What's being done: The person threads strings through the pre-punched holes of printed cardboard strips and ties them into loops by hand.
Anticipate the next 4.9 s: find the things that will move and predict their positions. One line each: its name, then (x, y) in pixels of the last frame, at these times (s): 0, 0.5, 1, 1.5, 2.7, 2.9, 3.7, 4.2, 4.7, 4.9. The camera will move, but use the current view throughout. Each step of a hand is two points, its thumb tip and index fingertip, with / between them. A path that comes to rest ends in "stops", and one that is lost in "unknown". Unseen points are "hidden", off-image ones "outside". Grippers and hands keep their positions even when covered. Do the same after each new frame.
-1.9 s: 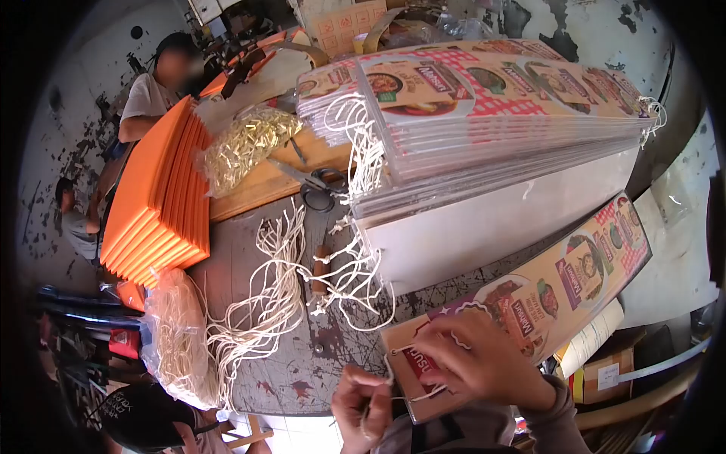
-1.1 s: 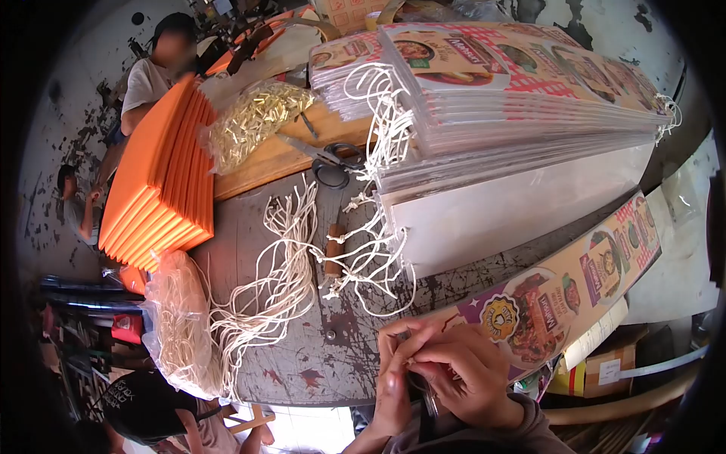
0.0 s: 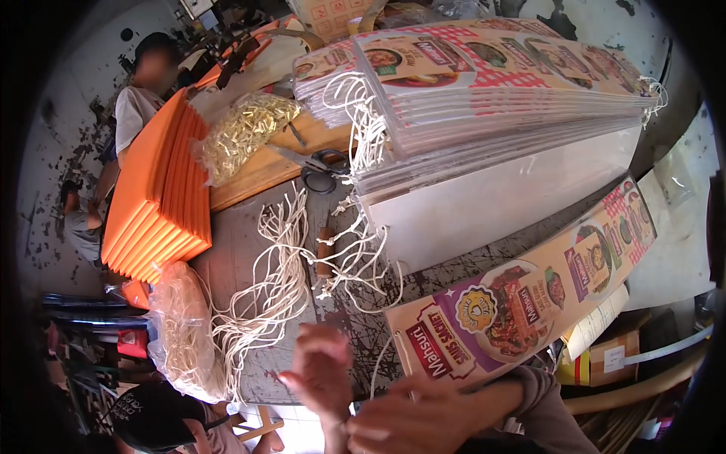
white string: (377, 369) (374, 365) (399, 377) (399, 370) (387, 363) (391, 371) (391, 380) (390, 398) (384, 392) (386, 393)
left hand: (276, 386)/(354, 333) (367, 397)/(384, 404) (396, 394)/(400, 390) (402, 376)/(400, 375) (396, 372)/(381, 357) (400, 372)/(389, 364) (375, 395)/(364, 392) (384, 418)/(370, 407) (382, 401)/(371, 403) (383, 406)/(375, 408)
right hand: outside/(357, 447) (390, 428)/(390, 425) (402, 384)/(405, 368) (400, 382)/(398, 364) (407, 362)/(402, 351) (406, 366)/(404, 359) (415, 367)/(416, 374) (397, 396)/(394, 395) (390, 390)/(388, 380) (391, 391)/(387, 380)

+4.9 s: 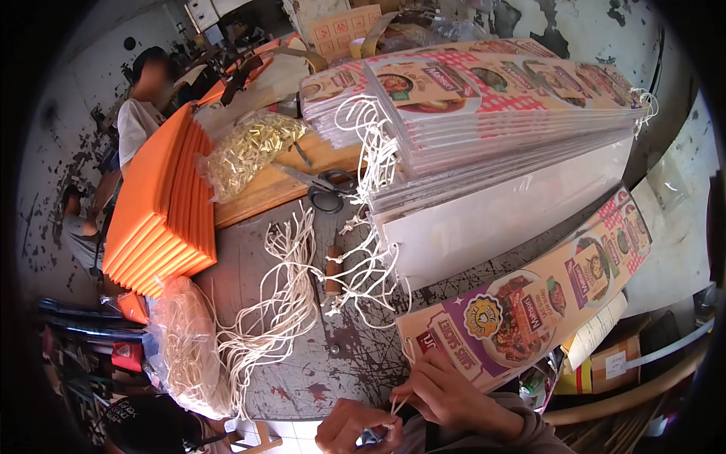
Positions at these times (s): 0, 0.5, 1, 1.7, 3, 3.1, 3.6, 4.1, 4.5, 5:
printed cardboard strip: (547, 302) (552, 307) (552, 287) (559, 260) (516, 214) stops
printed cardboard strip: hidden hidden hidden (563, 316) (556, 301) (556, 301) (551, 301) (546, 301) (546, 299) (551, 296)
white string: (398, 404) (424, 444) (415, 402) (417, 393) (367, 301) (361, 310) stops
white string: hidden hidden hidden hidden hidden hidden hidden hidden (248, 344) (195, 310)
left hand: (397, 416)/(389, 418) (405, 385)/(405, 374) (401, 354)/(411, 330) (419, 343)/(427, 324) (318, 297)/(319, 293) (297, 302)/(298, 297) (301, 361)/(285, 347) (287, 351)/(281, 343) (242, 353)/(241, 351) (130, 327)/(127, 309)
right hand: (402, 402)/(399, 392) (408, 442)/(404, 433) (499, 387)/(524, 361) (596, 276)/(603, 255) (537, 319)/(547, 284) (536, 341)/(546, 300) unknown

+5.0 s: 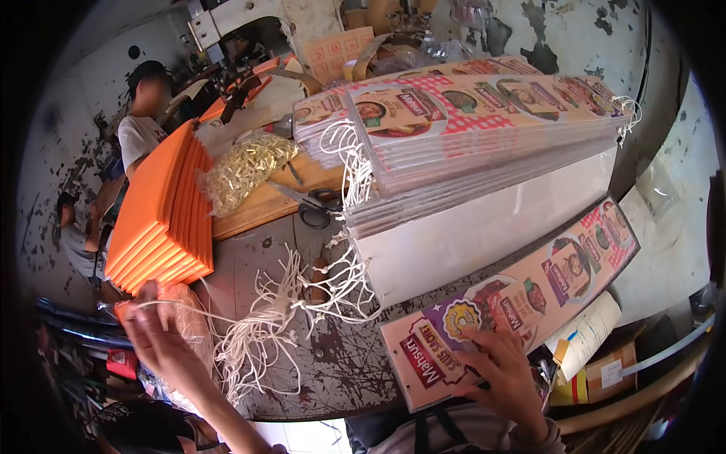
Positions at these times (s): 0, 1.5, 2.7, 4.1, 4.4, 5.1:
white string: (193, 309) (571, 354) (467, 362) (423, 388) (422, 395) (410, 401)
left hand: (133, 320)/(131, 304) (424, 425)/(419, 417) (397, 394)/(397, 380) (413, 395)/(410, 389) (415, 398)/(410, 397) (397, 401)/(407, 395)
right hand: (455, 395)/(464, 357) (630, 318)/(623, 314) (488, 358)/(485, 350) (443, 401)/(433, 386) (445, 408)/(431, 392) (431, 409)/(416, 390)

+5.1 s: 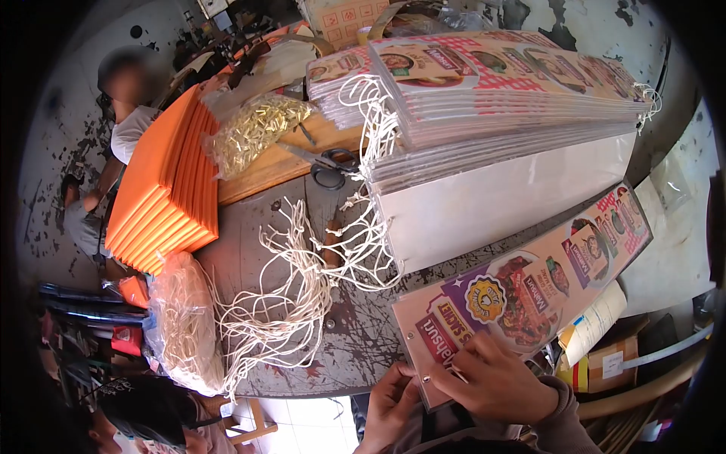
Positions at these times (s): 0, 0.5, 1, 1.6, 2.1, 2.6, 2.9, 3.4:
white string: (429, 378) (424, 381) (411, 387) (408, 373) (483, 358) (426, 378) (433, 386) (432, 387)
left hand: (412, 378)/(422, 371) (416, 383)/(417, 378) (394, 388)/(395, 385) (336, 360)/(340, 358) (395, 347)/(380, 338) (409, 350)/(393, 332) (401, 351)/(404, 337) (400, 352)/(405, 335)
right hand: (451, 387)/(437, 366) (445, 389)/(432, 371) (449, 406)/(437, 370) (456, 407)/(455, 388) (612, 269)/(604, 312) (439, 350)/(441, 336) (442, 355)/(443, 341) (439, 359)/(441, 345)

